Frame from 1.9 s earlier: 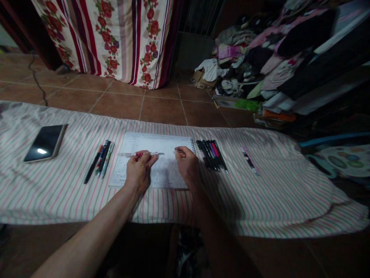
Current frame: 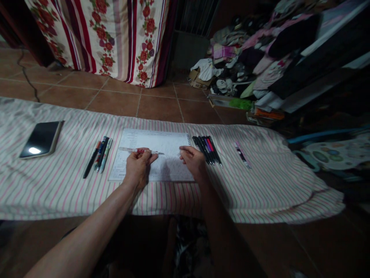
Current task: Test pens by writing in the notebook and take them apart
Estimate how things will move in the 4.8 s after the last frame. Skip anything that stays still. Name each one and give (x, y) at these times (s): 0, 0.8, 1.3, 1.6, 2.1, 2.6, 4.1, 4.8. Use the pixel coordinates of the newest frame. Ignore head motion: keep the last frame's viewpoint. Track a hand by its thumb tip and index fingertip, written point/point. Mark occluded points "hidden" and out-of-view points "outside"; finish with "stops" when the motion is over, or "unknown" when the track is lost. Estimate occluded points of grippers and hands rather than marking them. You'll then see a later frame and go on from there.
clear pen barrel with red-pink decoration: (142, 151) (140, 152) (136, 153) (135, 152) (129, 152) (129, 153) (134, 158) (132, 157)
left hand: (154, 150)/(146, 153) (152, 151)/(144, 154) (150, 152)/(142, 155) (149, 153)/(142, 155) (142, 151)/(136, 153) (141, 153)/(135, 155) (147, 158)/(142, 159) (144, 156)/(139, 157)
right hand: (182, 151)/(180, 149) (184, 149)/(182, 146) (162, 160)/(158, 154) (162, 158)/(158, 156) (164, 159)/(161, 158) (175, 158)/(167, 155) (160, 162)/(159, 160) (169, 155)/(169, 154)

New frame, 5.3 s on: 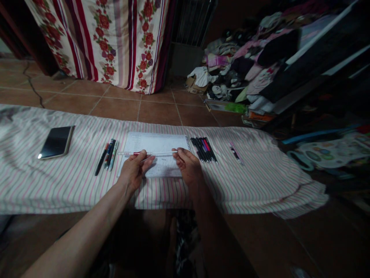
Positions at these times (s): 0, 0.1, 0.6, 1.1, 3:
clear pen barrel with red-pink decoration: (138, 154) (138, 154) (142, 156) (152, 156) (145, 160)
thin white pen refill: (162, 155) (166, 155) (170, 162) (165, 164) hidden
left hand: (146, 152)/(144, 154) (145, 152)/(143, 155) (151, 153)/(150, 153) (161, 153)/(159, 154) (141, 163)/(142, 160)
right hand: (178, 149)/(178, 150) (180, 149)/(181, 149) (176, 149)/(177, 150) (172, 150)/(170, 151) unknown

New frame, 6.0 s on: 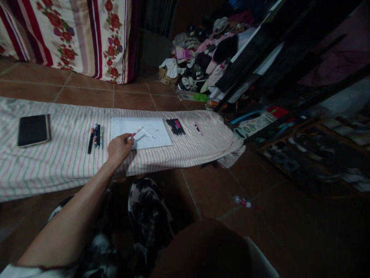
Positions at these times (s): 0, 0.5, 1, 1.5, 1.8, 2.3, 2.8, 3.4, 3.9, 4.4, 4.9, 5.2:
clear pen barrel with red-pink decoration: (134, 134) (140, 133) (136, 131) (140, 131) (140, 133) (138, 132) (139, 128) (139, 130) (137, 130) (139, 131) (139, 134) (137, 135)
left hand: (133, 139)/(132, 136) (139, 137)/(138, 134) (132, 133)/(133, 133) (134, 134)/(139, 130) (134, 135)/(142, 128) (137, 130)/(139, 126) (140, 126)/(138, 120) (142, 127)/(136, 120) (139, 127)/(133, 125) (138, 130)/(135, 131) (135, 134)/(136, 134) (137, 133)/(138, 132)

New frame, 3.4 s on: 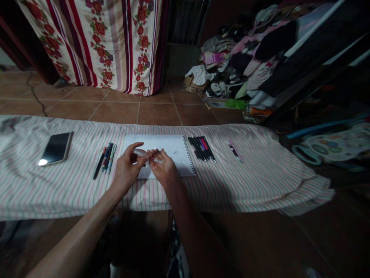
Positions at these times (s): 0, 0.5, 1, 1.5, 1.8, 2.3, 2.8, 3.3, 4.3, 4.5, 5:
clear pen barrel with red-pink decoration: (148, 156) (146, 156) (148, 158) (147, 161) (146, 162) (143, 157) (142, 156) (144, 159) (144, 162) stops
left hand: (149, 155)/(144, 145) (146, 155)/(141, 150) (146, 158)/(142, 158) (142, 162)/(144, 160) (143, 162)/(146, 159) (145, 157)/(141, 154) (143, 154)/(138, 154) (140, 162)/(137, 162) (152, 162)/(155, 163) (153, 161)/(157, 162) (156, 164)/(159, 161)
right hand: (161, 150)/(158, 150) (163, 150)/(158, 149) (164, 148)/(159, 147) (161, 152)/(159, 149) (158, 153)/(157, 152) (157, 155)/(154, 153) (158, 154)/(155, 150) (158, 153)/(153, 151) (152, 157)/(150, 141) (153, 156)/(150, 141) (155, 155)/(151, 141)

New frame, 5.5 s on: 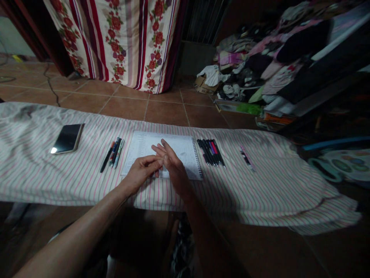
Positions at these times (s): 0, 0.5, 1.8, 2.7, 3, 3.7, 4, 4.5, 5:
thin white pen refill: (169, 154) (169, 154) (176, 150) (189, 143) (188, 143) (189, 145) (187, 145) (193, 152) (195, 153)
left hand: (165, 161)/(167, 164) (162, 159)/(164, 160) (160, 159)/(161, 161) (161, 158)/(162, 157) (168, 162)/(169, 161) (170, 168)/(174, 165) (169, 168)/(172, 166) (168, 165)/(170, 164) (162, 156)/(164, 157)
right hand: (166, 155)/(162, 141) (180, 152)/(177, 151) (178, 155)/(175, 150) (185, 145)/(187, 141) (190, 144)/(190, 143) (189, 145)/(190, 145) (188, 145)/(188, 145) (192, 146)/(192, 150) (188, 149)/(188, 152)

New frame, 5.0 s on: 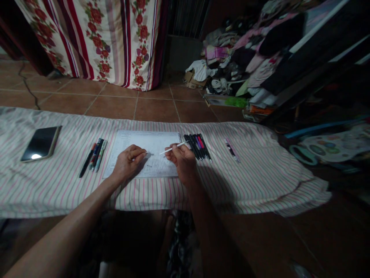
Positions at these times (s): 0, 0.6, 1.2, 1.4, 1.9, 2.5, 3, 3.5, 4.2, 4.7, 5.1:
thin white pen refill: (173, 148) (149, 163) (175, 151) (175, 149) (174, 148) (180, 146) (172, 139) (162, 144) (161, 144) stops
right hand: (171, 145)/(171, 148) (148, 169)/(149, 172) (175, 148)/(175, 153) (173, 146)/(174, 152) (173, 146)/(175, 154) (178, 142)/(177, 149) (171, 136)/(166, 140) (161, 140)/(158, 145) (158, 141)/(156, 145) (157, 143)/(156, 146) (157, 144)/(156, 148)

